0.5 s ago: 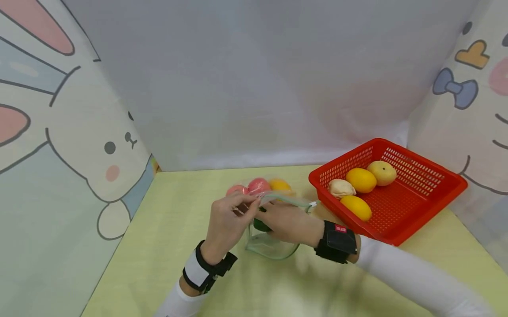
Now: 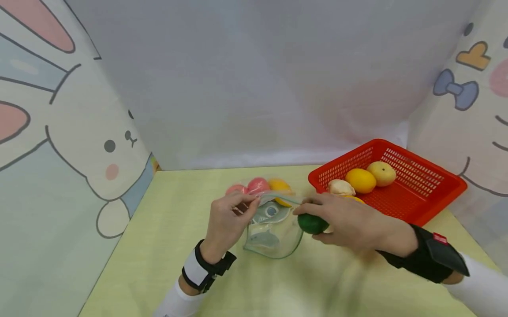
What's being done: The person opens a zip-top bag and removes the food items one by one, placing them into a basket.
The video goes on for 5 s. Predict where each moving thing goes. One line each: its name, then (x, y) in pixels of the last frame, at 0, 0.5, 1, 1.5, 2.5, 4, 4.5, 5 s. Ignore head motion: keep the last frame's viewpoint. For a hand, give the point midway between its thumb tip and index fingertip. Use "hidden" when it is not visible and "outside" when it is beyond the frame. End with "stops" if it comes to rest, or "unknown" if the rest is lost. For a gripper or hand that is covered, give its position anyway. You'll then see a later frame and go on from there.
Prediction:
clear zip-top bag with green seal: (272, 217) (273, 217) (273, 216) (273, 217) (271, 214) (269, 202) (270, 206) (272, 208)
green lime: (313, 222) (373, 184) (366, 193) (370, 200) stops
long yellow mango: (280, 190) (280, 190) (280, 190) (280, 190) (280, 190) hidden hidden (268, 211)
right hand: (308, 228) (369, 192) (369, 201) (365, 197) (272, 231) unknown

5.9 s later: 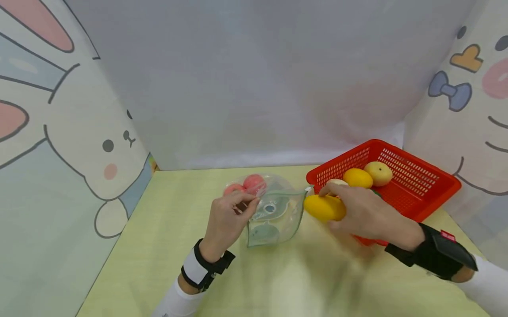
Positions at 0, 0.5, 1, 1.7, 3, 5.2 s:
clear zip-top bag with green seal: (270, 210) (272, 209) (273, 209) (272, 209) (271, 209) (267, 198)
long yellow mango: (325, 207) (348, 200) (385, 179) (393, 191) (385, 189) (385, 189)
right hand: (326, 211) (350, 199) (382, 178) (389, 190) (303, 219) unknown

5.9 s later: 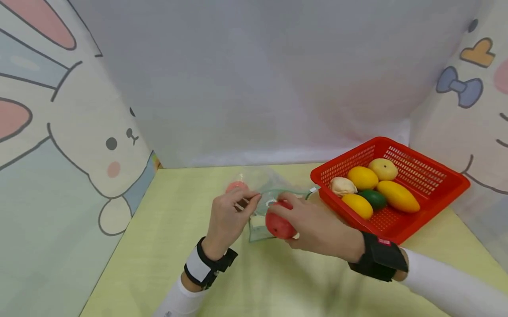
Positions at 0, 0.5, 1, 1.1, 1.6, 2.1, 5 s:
clear zip-top bag with green seal: (270, 198) (271, 203) (272, 203) (272, 203) (272, 204) (271, 204) (269, 184)
red apple: (281, 220) (345, 212) (390, 206) (388, 207) (385, 212) hidden (389, 214)
pinkish-red peach: (237, 189) (237, 189) (237, 189) (237, 189) (237, 189) (237, 189) (256, 182)
right hand: (280, 228) (343, 218) (390, 210) (389, 213) (383, 213) (340, 208) (257, 188)

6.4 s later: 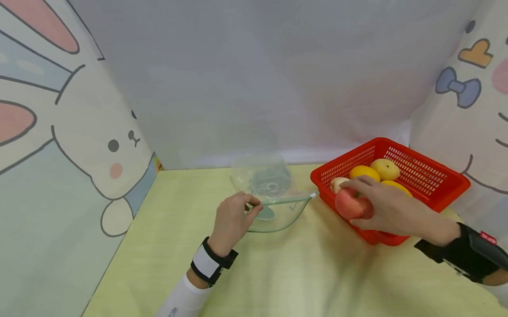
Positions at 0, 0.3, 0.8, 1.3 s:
pinkish-red peach: (352, 203) (388, 184) (420, 181) (415, 189)
right hand: (349, 208) (386, 187) (419, 182) (413, 190)

